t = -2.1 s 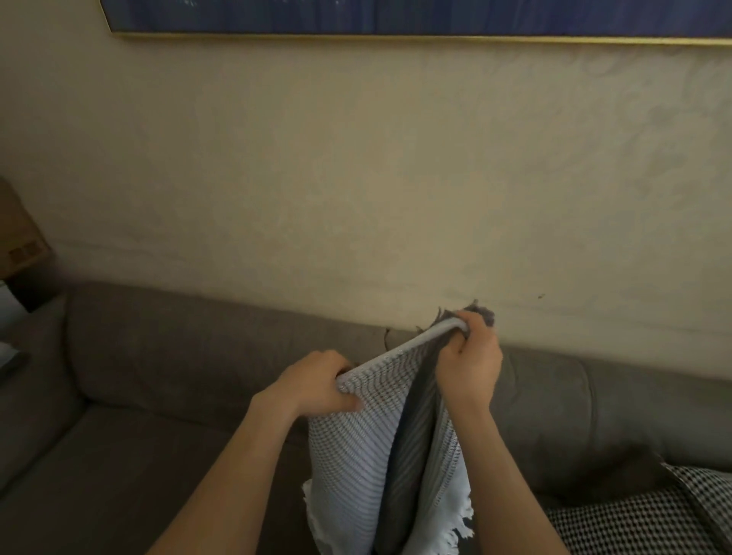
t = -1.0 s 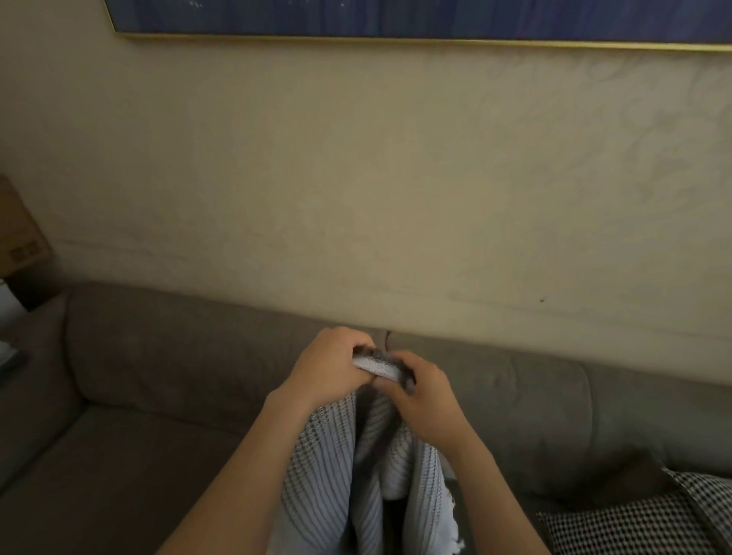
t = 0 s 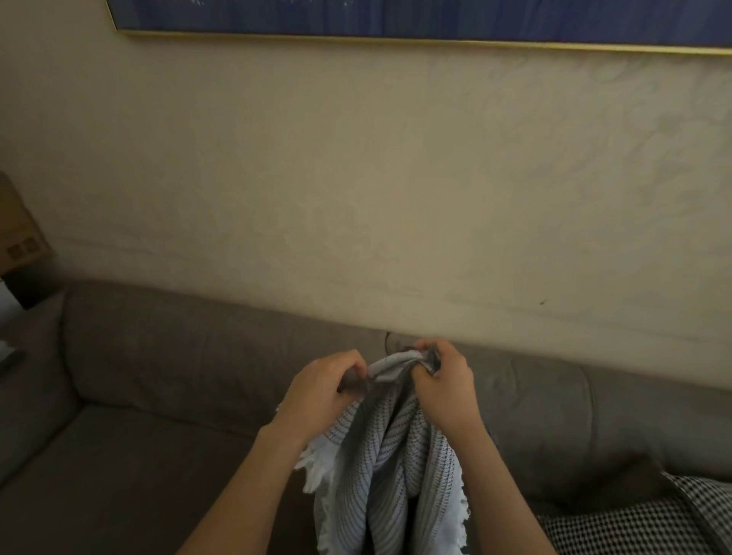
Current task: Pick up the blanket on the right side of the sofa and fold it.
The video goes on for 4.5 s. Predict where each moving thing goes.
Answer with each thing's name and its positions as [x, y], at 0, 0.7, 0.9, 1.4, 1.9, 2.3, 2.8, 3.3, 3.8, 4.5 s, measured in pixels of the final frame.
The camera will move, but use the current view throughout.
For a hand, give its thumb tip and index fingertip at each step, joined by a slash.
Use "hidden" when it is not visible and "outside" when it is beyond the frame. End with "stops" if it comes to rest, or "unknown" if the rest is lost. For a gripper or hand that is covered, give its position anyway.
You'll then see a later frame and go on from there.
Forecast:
gray and white fringed knit blanket: [389, 458] [394, 460] [394, 457] [392, 457] [385, 460] [390, 458] [387, 455] [379, 452] [379, 440] [380, 492]
left hand: [362, 391]/[363, 378] [386, 393]/[391, 368] [386, 385]/[388, 374] [369, 368]/[370, 377] [391, 386]/[360, 394] [357, 387]/[334, 403] [329, 372]/[328, 388] [345, 364]/[333, 375] [295, 345]/[291, 340] [376, 406]/[402, 376]
right hand: [420, 363]/[415, 349] [413, 366]/[411, 347] [418, 361]/[416, 347] [397, 371]/[415, 384] [390, 365]/[402, 387] [399, 359]/[429, 384] [421, 350]/[446, 378] [422, 355]/[449, 378] [419, 376]/[441, 375] [383, 384]/[391, 402]

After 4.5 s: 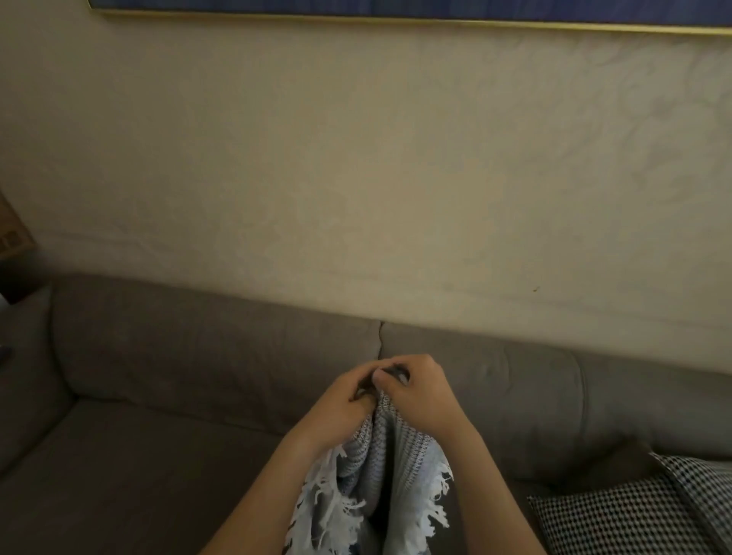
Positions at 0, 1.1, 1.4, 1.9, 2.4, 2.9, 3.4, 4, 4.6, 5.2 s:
gray and white fringed knit blanket: [374, 481] [371, 503] [369, 497] [376, 483] [379, 476] [380, 468] [380, 455] [367, 472] [365, 478] [369, 479]
left hand: [370, 395]/[395, 365] [364, 373]/[367, 376] [391, 396]/[389, 394] [368, 384]/[375, 391] [383, 395]/[379, 393] [351, 358]/[355, 377] [335, 331]/[330, 363] [365, 346]/[363, 378] [380, 347]/[367, 383] [370, 365]/[395, 368]
right hand: [376, 374]/[384, 391] [415, 382]/[420, 373] [378, 420]/[382, 429] [401, 396]/[409, 407] [402, 381]/[398, 402] [416, 372]/[412, 390] [479, 322]/[473, 324] [383, 350]/[383, 352] [388, 358]/[381, 360] [375, 367]/[381, 349]

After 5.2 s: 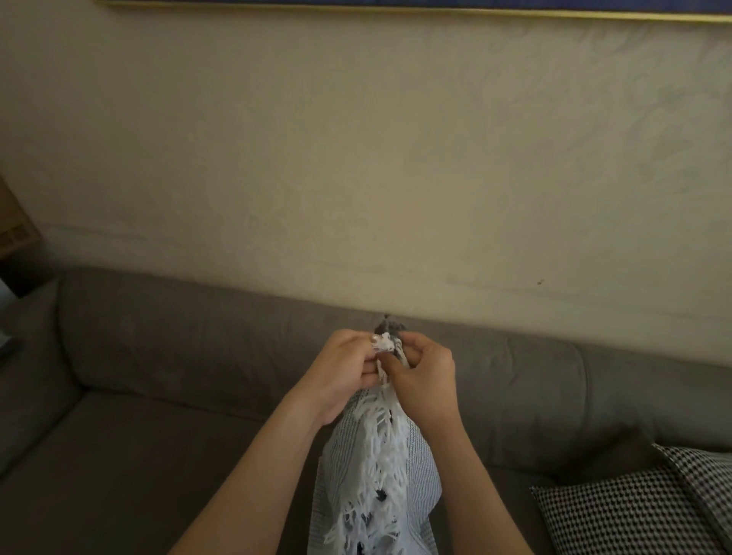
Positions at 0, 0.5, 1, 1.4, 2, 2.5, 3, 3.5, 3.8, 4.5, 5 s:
gray and white fringed knit blanket: [377, 463] [384, 443] [389, 380] [370, 364] [380, 394] [391, 418] [402, 431] [402, 438] [399, 436] [389, 438] [383, 415]
left hand: [378, 353]/[403, 356] [386, 371]/[401, 346] [351, 299]/[357, 293] [384, 299]/[347, 282] [313, 351]/[310, 351] [336, 388]/[313, 362] [305, 408]/[285, 398] [308, 388]/[300, 404] [289, 400]/[273, 411] [250, 366]/[258, 353] [267, 330]/[263, 306]
right hand: [383, 356]/[388, 338] [412, 321]/[417, 304] [479, 281]/[494, 237] [500, 271]/[504, 225] [438, 298]/[456, 258] [474, 347]/[469, 338] [481, 351]/[472, 317] [479, 354]/[472, 325] [482, 365]/[478, 334] [497, 372]/[509, 345] [512, 347]/[519, 344]

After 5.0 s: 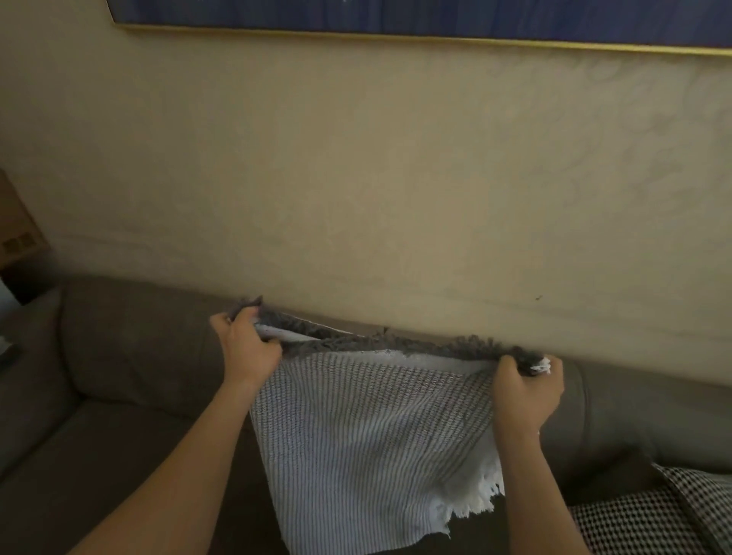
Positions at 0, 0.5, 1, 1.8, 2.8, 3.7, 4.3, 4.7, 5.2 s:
gray and white fringed knit blanket: [380, 429] [375, 442] [381, 442] [379, 445] [360, 389] [391, 399] [391, 403] [400, 409] [401, 411]
left hand: [267, 341]/[264, 318] [261, 347]/[253, 354] [271, 368]/[259, 368] [376, 440]/[368, 401] [343, 244]/[350, 241] [359, 303]/[324, 288] [365, 305]/[358, 278] [375, 309]/[391, 310] [356, 301]/[383, 282]
right hand: [508, 363]/[515, 360] [483, 383]/[493, 353] [485, 386]/[483, 360] [429, 337]/[415, 296] [474, 299]/[469, 289] [425, 305]/[447, 328] [466, 287]/[477, 304] [478, 286]/[500, 305] [449, 304]/[476, 324]

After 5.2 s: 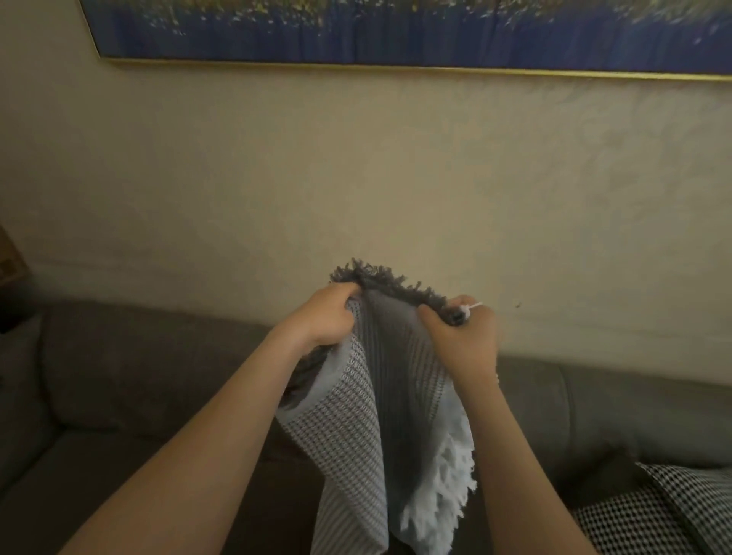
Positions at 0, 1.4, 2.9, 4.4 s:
gray and white fringed knit blanket: [383, 418] [336, 440] [343, 396] [339, 376]
left hand: [337, 313]/[362, 295] [340, 297]/[321, 283] [325, 287]/[296, 245] [365, 261]/[355, 259]
right hand: [424, 313]/[450, 330] [338, 336]/[357, 352] [387, 333]/[378, 321] [375, 410]/[375, 391]

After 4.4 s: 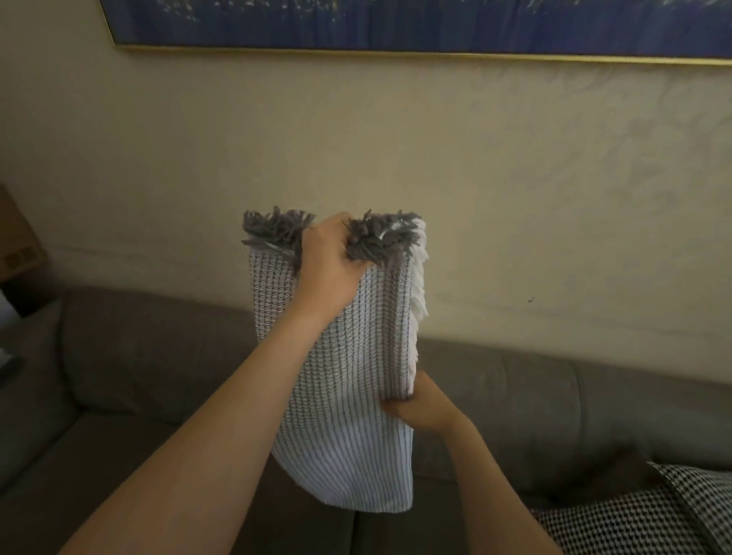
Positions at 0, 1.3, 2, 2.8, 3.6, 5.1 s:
gray and white fringed knit blanket: [349, 366] [396, 417] [386, 443] [358, 420] [407, 430] [385, 404]
left hand: [377, 251]/[367, 249] [345, 383]/[343, 406] [330, 337]/[313, 338] [315, 375]/[328, 339] [409, 389]/[397, 340] [328, 353]/[343, 379]
right hand: [385, 401]/[385, 382] [432, 309]/[422, 325] [447, 347]/[460, 366] [400, 396]/[416, 354] [385, 346]/[397, 330] [423, 346]/[418, 328]

